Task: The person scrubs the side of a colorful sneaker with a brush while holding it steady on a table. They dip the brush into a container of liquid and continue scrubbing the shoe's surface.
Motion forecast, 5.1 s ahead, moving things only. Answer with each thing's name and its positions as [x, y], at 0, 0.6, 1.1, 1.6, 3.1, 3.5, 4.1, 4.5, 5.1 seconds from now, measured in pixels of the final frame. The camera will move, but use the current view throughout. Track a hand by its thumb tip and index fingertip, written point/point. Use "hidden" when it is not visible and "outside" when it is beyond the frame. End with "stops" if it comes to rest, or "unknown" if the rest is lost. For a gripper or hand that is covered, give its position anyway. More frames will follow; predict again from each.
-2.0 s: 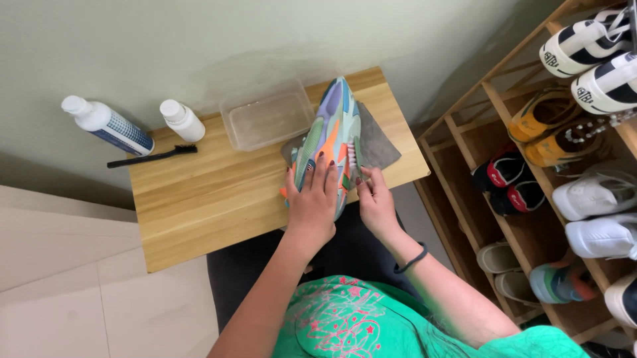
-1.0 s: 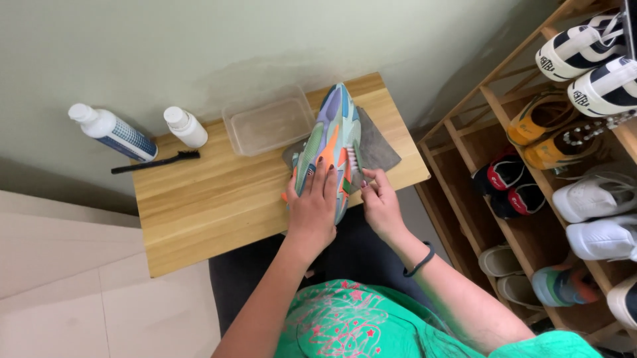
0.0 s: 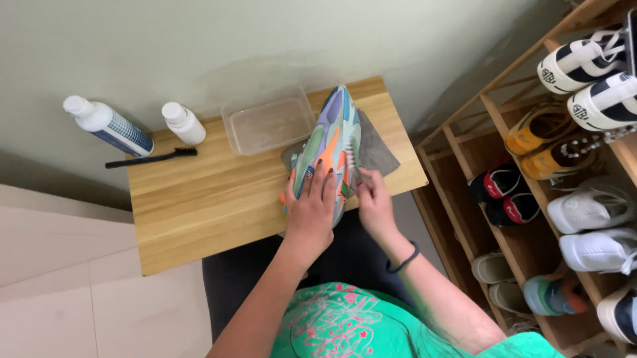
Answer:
left hand: [318, 224]/[331, 173] [320, 227]/[332, 173] [318, 225]/[330, 173] [321, 231]/[329, 173] [323, 234]/[329, 173] stops

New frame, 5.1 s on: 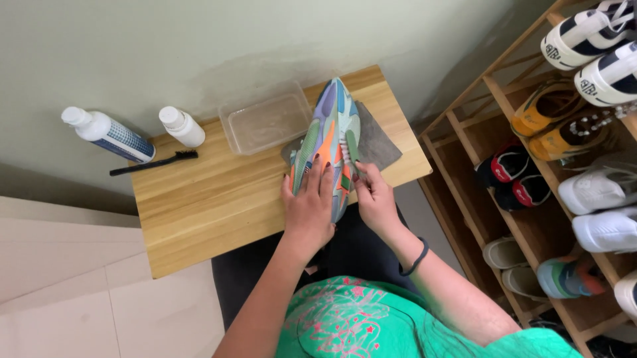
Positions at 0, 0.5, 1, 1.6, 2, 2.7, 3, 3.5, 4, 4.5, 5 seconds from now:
green scrub brush with white bristles: [352, 160] [354, 163] [360, 160] [358, 156] [365, 157] [353, 148] [352, 141] [364, 148] [360, 155] [357, 155] [356, 160]
right hand: [358, 179]/[354, 164] [360, 181]/[355, 167] [365, 174]/[359, 160] [363, 171]/[358, 155] [371, 167]/[366, 156] [358, 167]/[354, 151] [356, 156]/[351, 143] [371, 161]/[365, 151] [363, 167]/[360, 157] stops

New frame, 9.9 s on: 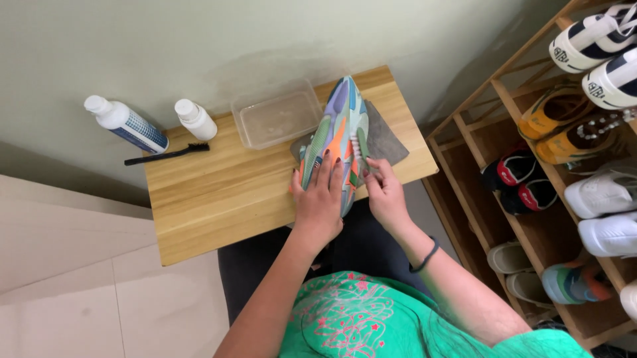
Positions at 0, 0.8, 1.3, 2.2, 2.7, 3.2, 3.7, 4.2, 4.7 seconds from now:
green scrub brush with white bristles: [363, 158] [371, 154] [366, 143] [368, 159] [369, 163] [364, 165] [363, 174] [361, 165] [361, 163]
right hand: [367, 173]/[364, 159] [372, 167]/[369, 155] [370, 163]/[367, 148] [372, 170]/[369, 159] [374, 174]/[370, 161] [370, 181]/[366, 170] [369, 188]/[366, 179] [368, 184]/[364, 170] [366, 181]/[362, 166]

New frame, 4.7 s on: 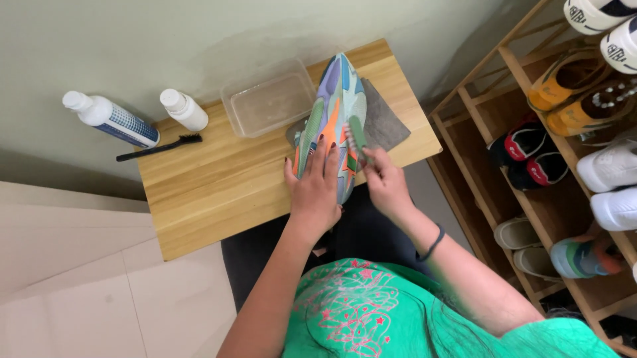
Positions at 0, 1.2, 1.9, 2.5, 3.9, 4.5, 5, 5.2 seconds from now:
green scrub brush with white bristles: [359, 146] [366, 156] [366, 166] [362, 151] [359, 148] [359, 148] [359, 146] [369, 145]
right hand: [366, 165]/[361, 149] [371, 168]/[366, 159] [372, 177]/[367, 171] [364, 166]/[361, 152] [363, 162]/[359, 149] [363, 166]/[360, 152] [364, 162]/[360, 150] [375, 158]/[369, 148]

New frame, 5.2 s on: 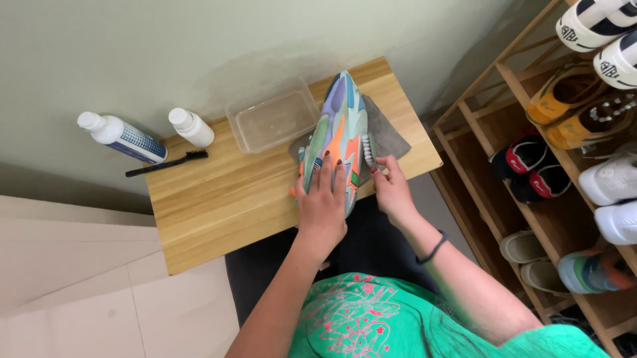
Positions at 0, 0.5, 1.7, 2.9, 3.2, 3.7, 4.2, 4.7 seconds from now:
green scrub brush with white bristles: [372, 159] [372, 165] [366, 170] [371, 173] [371, 174] [367, 172] [366, 174] [367, 180]
right hand: [379, 172]/[373, 162] [377, 180]/[372, 170] [373, 184]/[370, 174] [377, 183]/[373, 179] [379, 187]/[375, 180] [375, 185]/[371, 178] [370, 189]/[369, 180] [372, 193]/[369, 187]

